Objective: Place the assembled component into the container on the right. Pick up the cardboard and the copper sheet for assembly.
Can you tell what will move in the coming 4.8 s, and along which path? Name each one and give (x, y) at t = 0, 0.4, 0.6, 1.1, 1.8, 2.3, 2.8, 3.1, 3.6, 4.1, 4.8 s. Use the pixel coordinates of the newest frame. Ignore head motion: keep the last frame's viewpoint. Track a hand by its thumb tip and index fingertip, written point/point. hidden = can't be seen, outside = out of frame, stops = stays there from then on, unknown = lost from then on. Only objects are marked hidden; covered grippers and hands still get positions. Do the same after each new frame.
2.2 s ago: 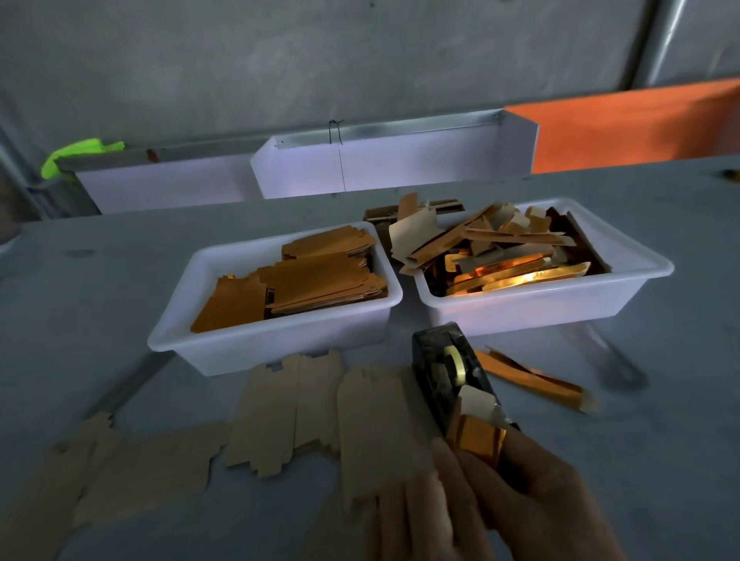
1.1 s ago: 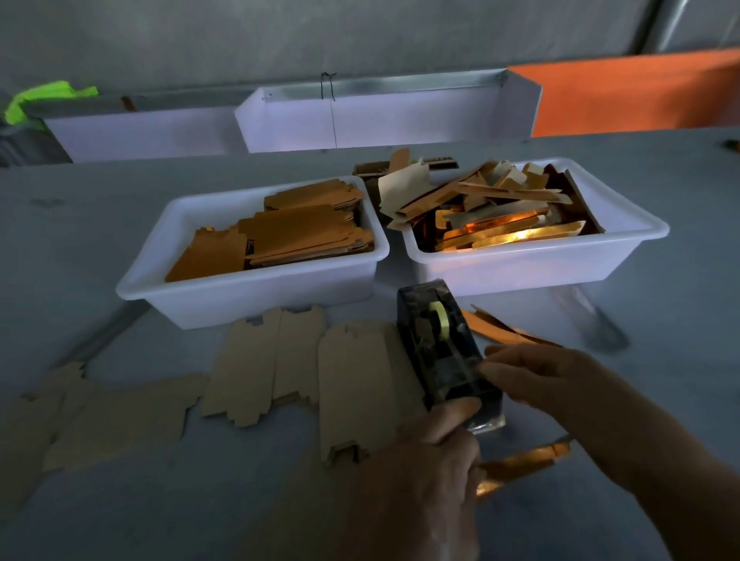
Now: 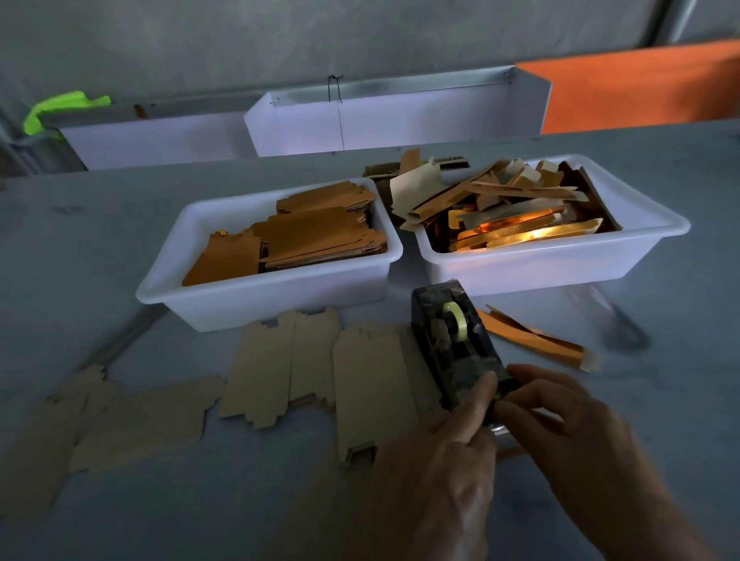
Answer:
folded copper cardboard sleeve: (508, 452) (510, 439) (482, 429) (483, 423) (484, 404) (491, 372) (457, 325) (480, 205) (488, 201) stops
copper-faced cardboard box blank: (373, 391) (373, 391) (373, 391) (373, 391) (373, 391) (373, 391) (373, 391) (377, 381) (380, 384) (377, 387) (382, 362)
left hand: (507, 477)/(505, 460) (493, 418)/(495, 417) (489, 415)/(481, 429) (472, 400)/(488, 416) (472, 410)/(483, 432) (486, 404)/(492, 419) (408, 406)/(397, 386) (418, 509)/(397, 439) (361, 457)/(388, 447) (379, 420)/(334, 371) (380, 391)/(372, 441)
right hand: (492, 414)/(490, 428) (527, 384)/(537, 397) (594, 460)/(531, 420) (476, 423)/(471, 329) (467, 424)/(465, 354) (465, 413)/(474, 367) (462, 303)/(457, 318) (509, 197)/(507, 186) (409, 447)/(390, 438) (435, 436)/(424, 410) (478, 400)/(438, 373)

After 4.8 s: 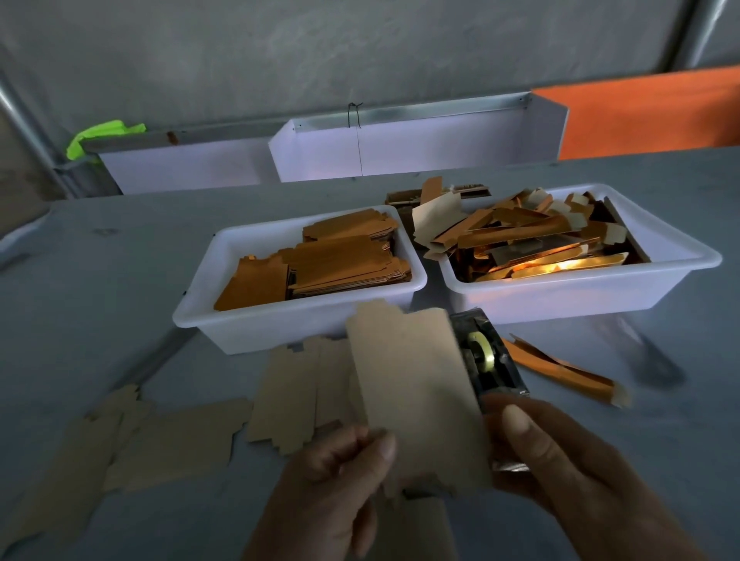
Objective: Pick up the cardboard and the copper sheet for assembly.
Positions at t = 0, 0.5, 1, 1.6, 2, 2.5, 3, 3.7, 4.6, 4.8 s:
copper-faced cardboard box blank: (416, 399) (449, 439) (445, 430) (493, 489) (493, 490) (508, 496) (513, 481) (540, 492) (556, 487) (557, 493)
left hand: (412, 426)/(405, 478) (474, 461)/(457, 415) (475, 438)/(469, 421) (498, 479)/(513, 468) (488, 483)/(470, 462) (465, 488)/(478, 530) (506, 508)/(487, 463) (516, 490)/(523, 514) (541, 478)/(540, 490) (552, 471)/(540, 479)
right hand: (513, 441)/(469, 409) (479, 485)/(453, 440) (455, 470)/(440, 401) (483, 495)/(459, 461) (474, 477)/(467, 443) (471, 482)/(465, 485) (550, 394)/(541, 403) (529, 415)/(523, 417) (541, 456)/(529, 415) (557, 439)/(572, 447)

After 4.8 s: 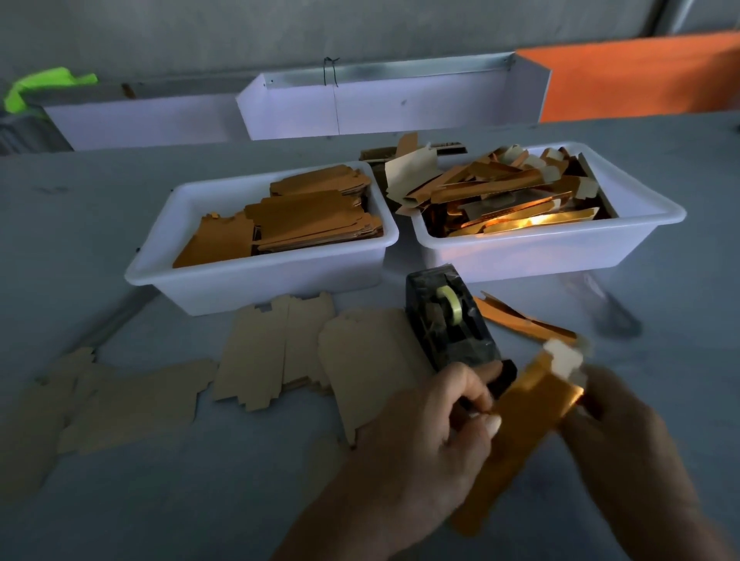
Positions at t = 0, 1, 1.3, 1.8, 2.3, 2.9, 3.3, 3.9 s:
copper-faced cardboard box blank: (517, 434) (476, 436) (477, 437) (483, 441) (481, 412) (481, 368) (451, 322) hidden
left hand: (512, 411)/(500, 419) (479, 393)/(490, 406) (477, 402)/(487, 407) (477, 383)/(483, 408) (498, 433)/(474, 399) (463, 341)/(456, 305) unknown
right hand: (520, 385)/(533, 391) (470, 429)/(482, 313) (467, 414)/(479, 326) (474, 417)/(492, 336) (468, 432)/(473, 359) (498, 319)/(490, 317) (462, 283)/(453, 292) unknown

